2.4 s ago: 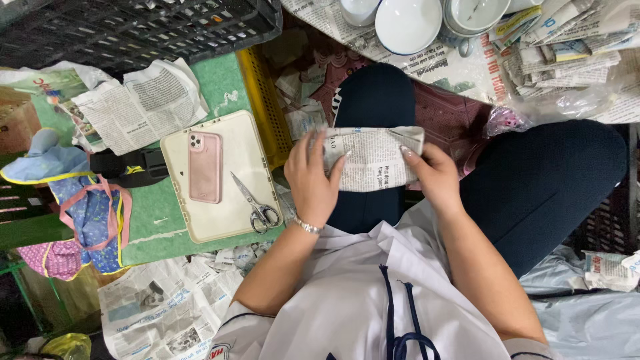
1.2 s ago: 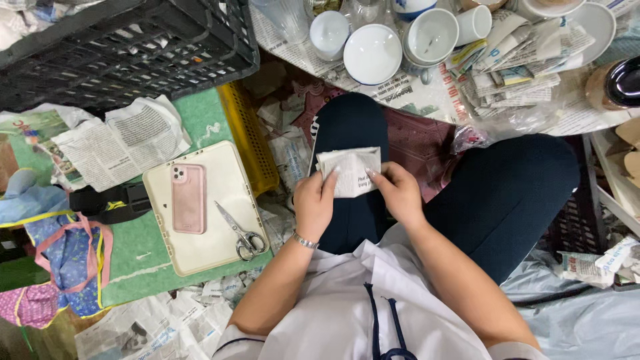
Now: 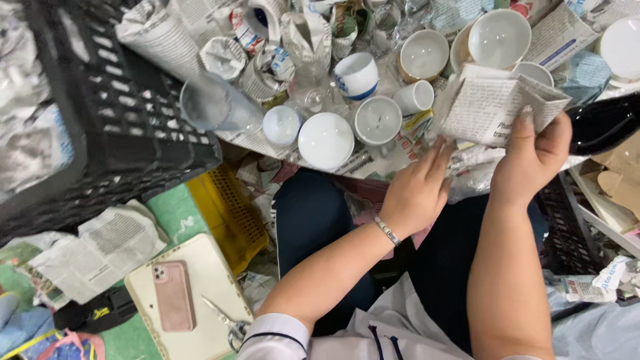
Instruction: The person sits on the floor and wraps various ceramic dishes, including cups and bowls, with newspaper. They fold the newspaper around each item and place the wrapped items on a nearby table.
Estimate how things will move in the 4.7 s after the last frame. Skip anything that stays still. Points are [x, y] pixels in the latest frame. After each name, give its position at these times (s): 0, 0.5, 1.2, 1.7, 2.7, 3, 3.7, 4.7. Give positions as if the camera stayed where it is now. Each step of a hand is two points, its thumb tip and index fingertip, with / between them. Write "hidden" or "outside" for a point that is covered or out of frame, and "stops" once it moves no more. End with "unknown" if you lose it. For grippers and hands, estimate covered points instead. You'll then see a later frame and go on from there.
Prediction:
folded newspaper with black headline: [497, 108] [466, 111] [460, 118] [456, 123] [444, 125] [444, 117] [417, 95] [449, 88]
small white ceramic cup: [414, 97] [414, 97] [412, 96] [474, 96] [487, 87] [503, 87] [479, 86] [418, 104]
left hand: [445, 186]/[447, 146] [445, 170]/[453, 126] [447, 160]/[450, 138] [435, 147]/[439, 108] [438, 153]/[458, 145] [427, 152]/[447, 125] [418, 130]/[409, 108] [439, 145]/[419, 123]
right hand: [519, 121]/[532, 112] [469, 129]/[483, 106] [418, 114]/[424, 108] [472, 117]/[479, 107] [479, 111]/[489, 99] [493, 108]/[499, 96] [471, 113]/[480, 102] [433, 119]/[439, 113]

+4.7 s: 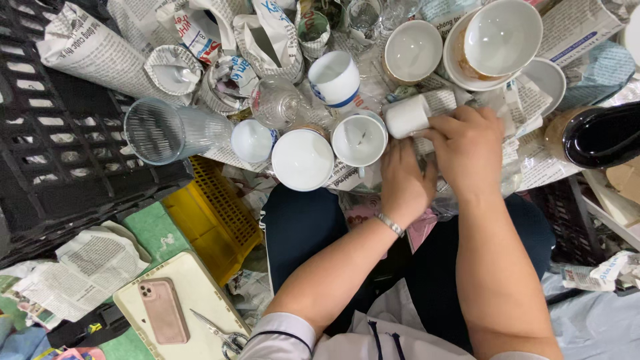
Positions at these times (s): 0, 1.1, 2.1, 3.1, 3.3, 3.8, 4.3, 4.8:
folded newspaper with black headline: [442, 104] [407, 108] stops
small white ceramic cup: [407, 116] [376, 96] stops
newspaper piece with blue lettering and photo: hidden hidden hidden [409, 173] [421, 167] [414, 160] [416, 162] [429, 194]
small clear stemmed glass: hidden hidden hidden [401, 182] [421, 150] [412, 138] [411, 136] [425, 161]
left hand: [433, 159]/[410, 132] [435, 203]/[417, 157] [427, 223]/[433, 194] [381, 190]/[417, 185] [411, 190]/[423, 161] [428, 198]/[402, 135] [425, 200]/[409, 140] [402, 197]/[418, 151]
right hand: [425, 132]/[432, 125] [417, 147]/[417, 123] [381, 43]/[385, 40] [459, 190]/[441, 116] [415, 177]/[402, 126] [415, 160]/[421, 137] [420, 161]/[433, 159] [447, 204]/[456, 204]

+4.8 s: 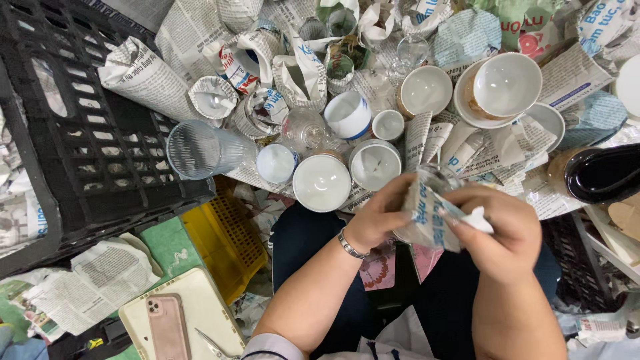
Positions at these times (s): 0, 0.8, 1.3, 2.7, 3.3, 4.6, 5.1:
newspaper piece with blue lettering and photo: [435, 215] [457, 263] [511, 278] [547, 266] [543, 277] [502, 115] [497, 127]
small clear stemmed glass: [432, 185] [426, 233] [418, 264] [446, 265] [416, 204] [379, 86] [374, 82]
left hand: [409, 218]/[424, 177] [414, 230]/[453, 201] [435, 255]/[472, 225] [426, 283]/[465, 198] [401, 229]/[398, 148] [445, 231]/[460, 193] [456, 247]/[467, 213]
right hand: [453, 223]/[461, 223] [509, 312]/[507, 295] [612, 329]/[589, 278] [584, 350]/[618, 299] [571, 308]/[609, 246] [392, 82]/[403, 80] [383, 93]/[400, 79]

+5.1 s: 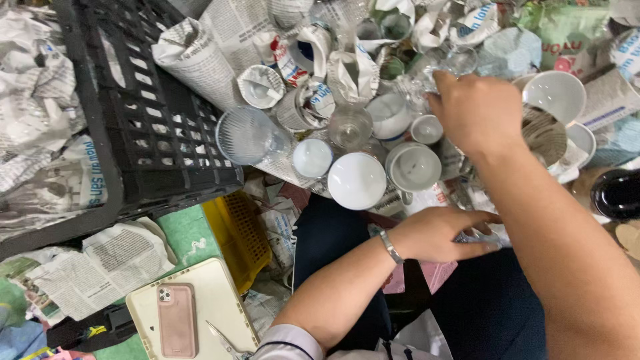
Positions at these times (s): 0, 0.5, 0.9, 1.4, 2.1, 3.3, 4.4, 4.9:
newspaper piece with blue lettering and photo: [542, 138] outside outside [500, 351] [508, 324] [501, 322] [498, 320] [493, 328]
left hand: [492, 252]/[502, 221] outside/[531, 358] outside outside [473, 344]/[498, 309] outside/[507, 329] [478, 316]/[478, 307] [474, 312]/[469, 293]
right hand: [429, 99]/[446, 87] outside [572, 314]/[604, 311] outside [524, 330]/[529, 326] [551, 338]/[556, 328] [519, 341]/[526, 344] [507, 345]/[547, 329]

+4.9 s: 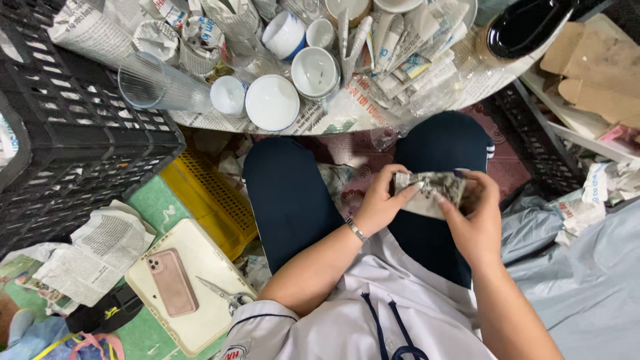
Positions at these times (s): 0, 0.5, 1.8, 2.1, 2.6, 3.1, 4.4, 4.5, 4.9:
folded newspaper with black headline: [349, 45] [349, 45] outside outside [342, 20] [359, 34] [367, 42] [365, 41] [367, 28]
newspaper piece with blue lettering and photo: [430, 192] [411, 53] [372, 1] [355, 20] hidden hidden hidden hidden hidden
left hand: [416, 188]/[408, 174] [368, 110]/[350, 81] [334, 53]/[294, 24] [341, 50]/[311, 18] [343, 54]/[341, 31] [380, 64]/[375, 36] [388, 140]/[376, 101] [383, 140]/[383, 102] [377, 86]/[371, 88]
right hand: [438, 197]/[467, 170] [418, 58]/[437, 36] [379, 33]/[378, 18] [358, 53]/[354, 26] [365, 62]/[368, 36] [394, 38]/[384, 13] [355, 77]/[358, 50] [355, 76]/[357, 47] [367, 41]/[361, 13]

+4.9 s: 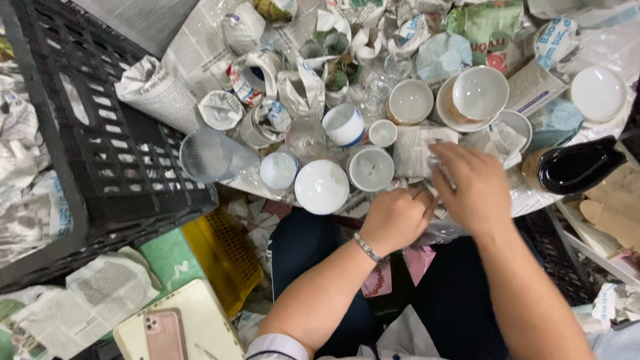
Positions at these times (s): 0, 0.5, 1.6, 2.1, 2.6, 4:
newspaper-wrapped tumbler with blue stripe: [533, 88] [531, 82] [426, 180] [426, 179] [428, 179] [417, 179]
left hand: [433, 207]/[426, 205] [459, 207]/[454, 203] [421, 189]/[400, 146] [415, 183]/[408, 165] [413, 177]/[400, 153] [415, 178]/[386, 144]
right hand: [433, 167]/[434, 143] [528, 90]/[559, 75] [429, 225]/[430, 187] [435, 207]/[438, 191] [435, 222]/[457, 196] [433, 223]/[437, 206]

